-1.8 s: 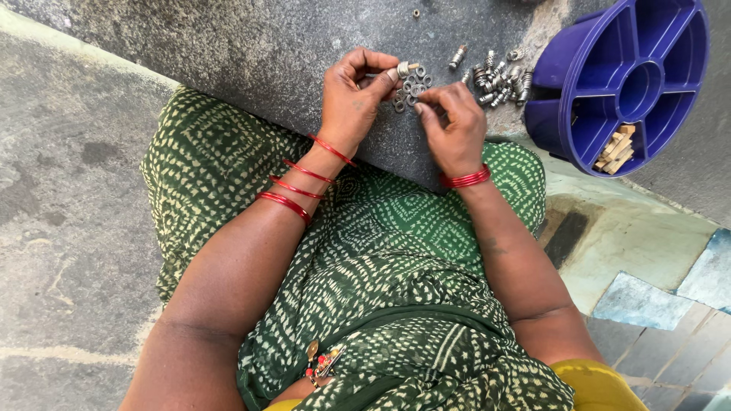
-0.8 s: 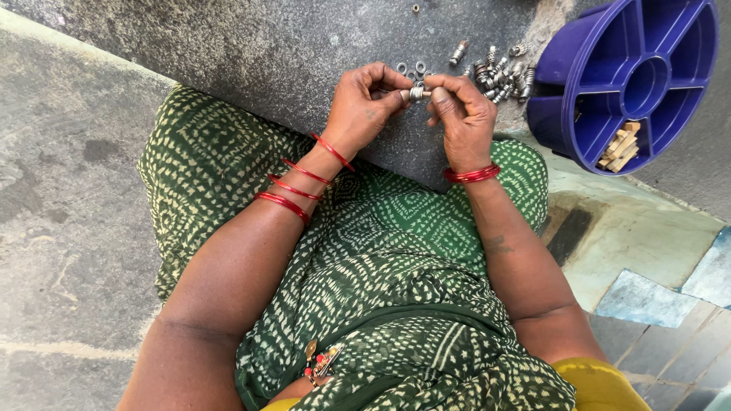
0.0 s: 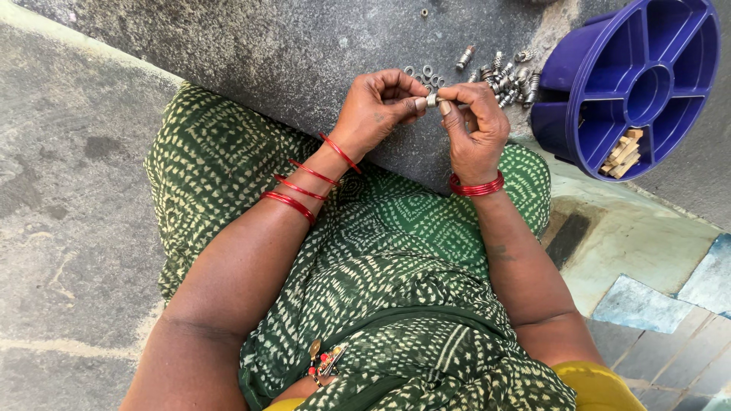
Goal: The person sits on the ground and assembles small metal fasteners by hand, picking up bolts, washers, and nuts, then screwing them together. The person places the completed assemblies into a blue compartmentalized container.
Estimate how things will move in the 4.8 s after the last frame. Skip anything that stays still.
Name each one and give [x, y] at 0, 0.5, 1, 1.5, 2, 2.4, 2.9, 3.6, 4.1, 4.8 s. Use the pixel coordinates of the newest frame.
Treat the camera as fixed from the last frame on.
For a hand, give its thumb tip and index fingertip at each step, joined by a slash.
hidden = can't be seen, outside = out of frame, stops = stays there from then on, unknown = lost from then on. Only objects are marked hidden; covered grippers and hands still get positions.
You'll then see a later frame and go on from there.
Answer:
metal bolt with stacked washers: [431, 100] [430, 89] [390, 39] [394, 38] [395, 41] [401, 45] [412, 65] [410, 83] stops
small hex nut: hidden hidden hidden hidden outside [416, 40] [423, 64] [422, 82] stops
left hand: [424, 100]/[425, 94] [418, 89]/[420, 82] [381, 48]/[379, 38] [384, 48]/[383, 42] [384, 49]/[384, 44] [391, 53]/[390, 51] [404, 71]/[402, 67] [401, 84]/[400, 80] stops
right hand: [443, 100]/[444, 92] [449, 98]/[450, 83] outside outside outside [419, 47]/[424, 31] [426, 65]/[427, 57] [427, 77]/[433, 81] [436, 73]/[431, 78] [427, 85]/[429, 77]

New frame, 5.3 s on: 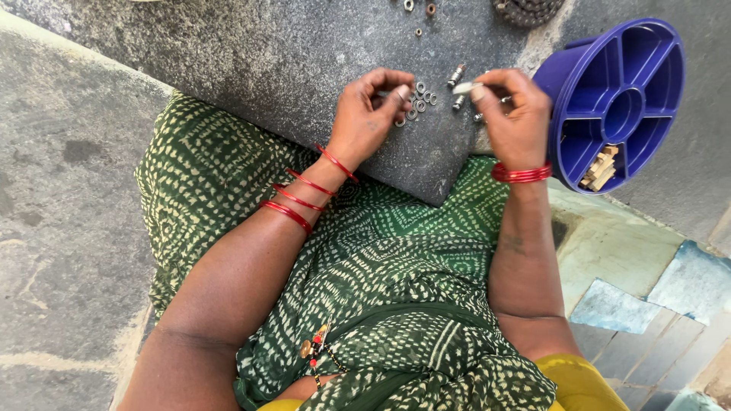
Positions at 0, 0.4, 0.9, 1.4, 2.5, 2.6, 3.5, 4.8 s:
metal bolt with stacked washers: [464, 88] [481, 83] hidden hidden hidden hidden hidden hidden
metal bolt: hidden hidden hidden hidden outside outside [506, 236] [444, 188]
left hand: [404, 90]/[411, 83] [392, 74]/[399, 69] [368, 62]/[379, 50] [368, 65]/[379, 50] [342, 49]/[346, 29] [342, 46]/[345, 26] [278, 410]/outside [444, 194]/[445, 177]
right hand: [475, 92]/[479, 85] [498, 79]/[501, 75] [453, 92]/[454, 82] [462, 92]/[454, 81] outside outside [516, 234]/[514, 223] [454, 194]/[457, 185]

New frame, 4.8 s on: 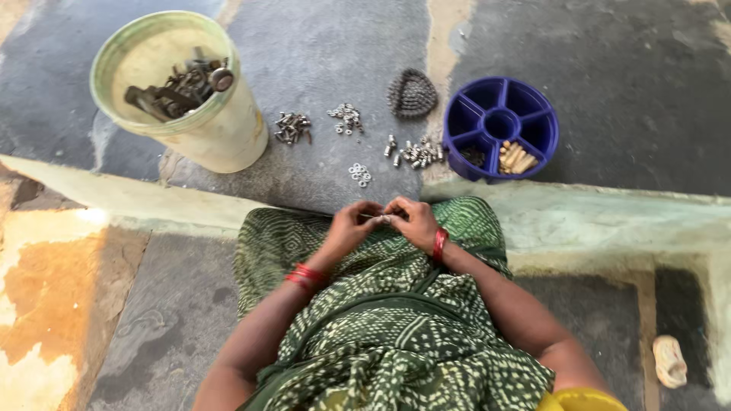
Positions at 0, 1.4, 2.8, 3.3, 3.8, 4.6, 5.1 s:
metal bolt: [380, 217] [338, 186] [345, 191] [345, 193] [343, 190] [340, 189] [345, 193]
small metal washer: hidden [356, 177] [347, 188] [345, 187] [343, 187] hidden hidden
small metal washer: hidden hidden [348, 170] [348, 170] [348, 170] [358, 186] [345, 185]
left hand: [381, 220]/[381, 211] [334, 188]/[335, 187] [340, 195]/[342, 193] [339, 194]/[341, 193] [340, 194]/[342, 193] [334, 191]/[336, 188] [339, 195]/[340, 193]
right hand: [388, 218]/[389, 213] [357, 178]/[360, 174] [357, 185]/[350, 180] [349, 186]/[341, 181] [348, 188]/[343, 179] [359, 190]/[363, 184] [347, 191]/[351, 185]

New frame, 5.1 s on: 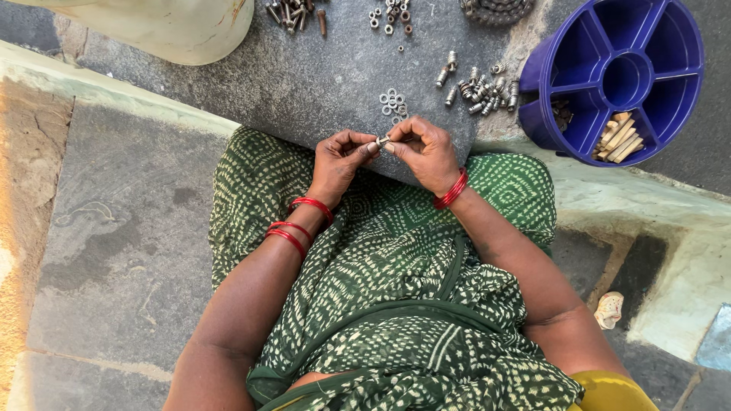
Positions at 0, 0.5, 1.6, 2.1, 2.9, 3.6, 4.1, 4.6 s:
small metal washer: hidden [404, 118] [404, 127] [388, 139] hidden hidden hidden hidden
small metal washer: hidden hidden hidden [412, 117] [406, 128] [388, 139] hidden hidden
right hand: [388, 146]/[394, 139] [414, 121]/[413, 118] [409, 128]/[413, 123] [394, 137]/[386, 130] [410, 131]/[410, 118] [392, 140]/[390, 132] [414, 126]/[412, 119] [406, 135]/[414, 131]

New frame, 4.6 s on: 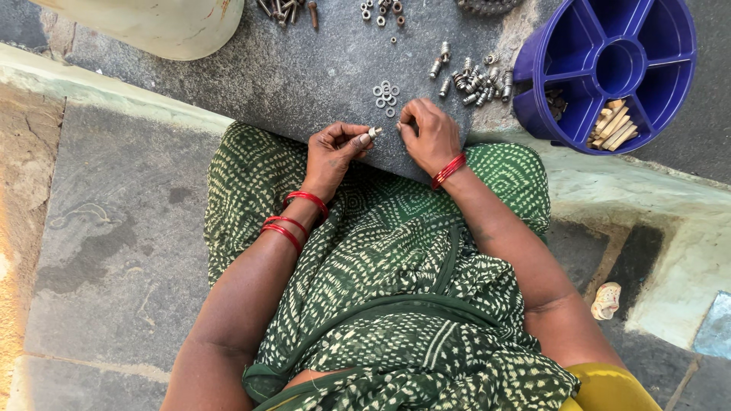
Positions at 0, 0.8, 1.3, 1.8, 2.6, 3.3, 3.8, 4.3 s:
metal bolt: [373, 132] [374, 133] [371, 129] [370, 130] [374, 133] [377, 134] [374, 133] [365, 112]
small metal washer: [400, 126] [379, 133] hidden hidden hidden hidden hidden hidden
small metal washer: [389, 112] [389, 112] [389, 112] [391, 125] [378, 133] [376, 133] hidden hidden
left hand: [365, 137]/[367, 132] [366, 137]/[367, 133] [363, 134]/[364, 129] [362, 135]/[363, 128] [366, 138]/[366, 134] [369, 138]/[373, 126] [367, 135]/[371, 130] [354, 120]/[357, 115]
right hand: [398, 124]/[406, 120] [386, 139]/[384, 133] [406, 114]/[403, 108] [390, 124]/[393, 119] [383, 138]/[386, 131] [387, 135]/[387, 130] [386, 133]/[384, 128] [387, 23]/[382, 17]

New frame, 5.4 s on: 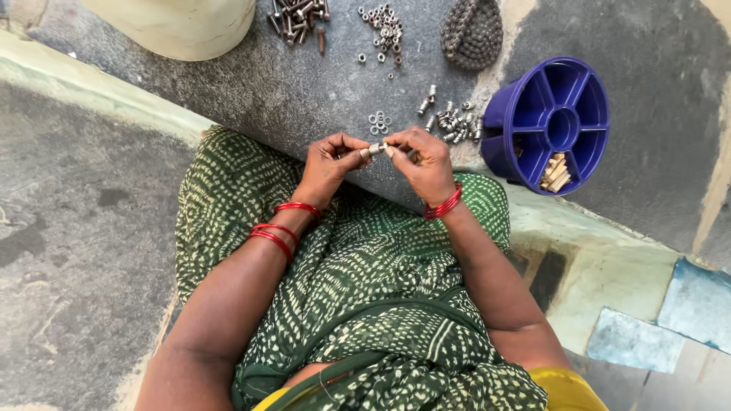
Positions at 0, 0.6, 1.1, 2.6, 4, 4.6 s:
metal bolt: [375, 148] [396, 166] [443, 222] [450, 248] [424, 217] [478, 105]
small hex nut: [385, 146] [408, 168] [460, 223] [467, 260] [437, 221] hidden
left hand: [362, 151]/[364, 149] [382, 167]/[384, 164] [424, 226]/[429, 218] [431, 238]/[437, 232] [409, 213]/[413, 209] [380, 196]/[382, 189]
right hand: [391, 149]/[389, 141] [413, 173]/[411, 163] [486, 250]/[482, 229] [472, 266]/[478, 253] [438, 226]/[441, 215] [473, 106]/[477, 96]

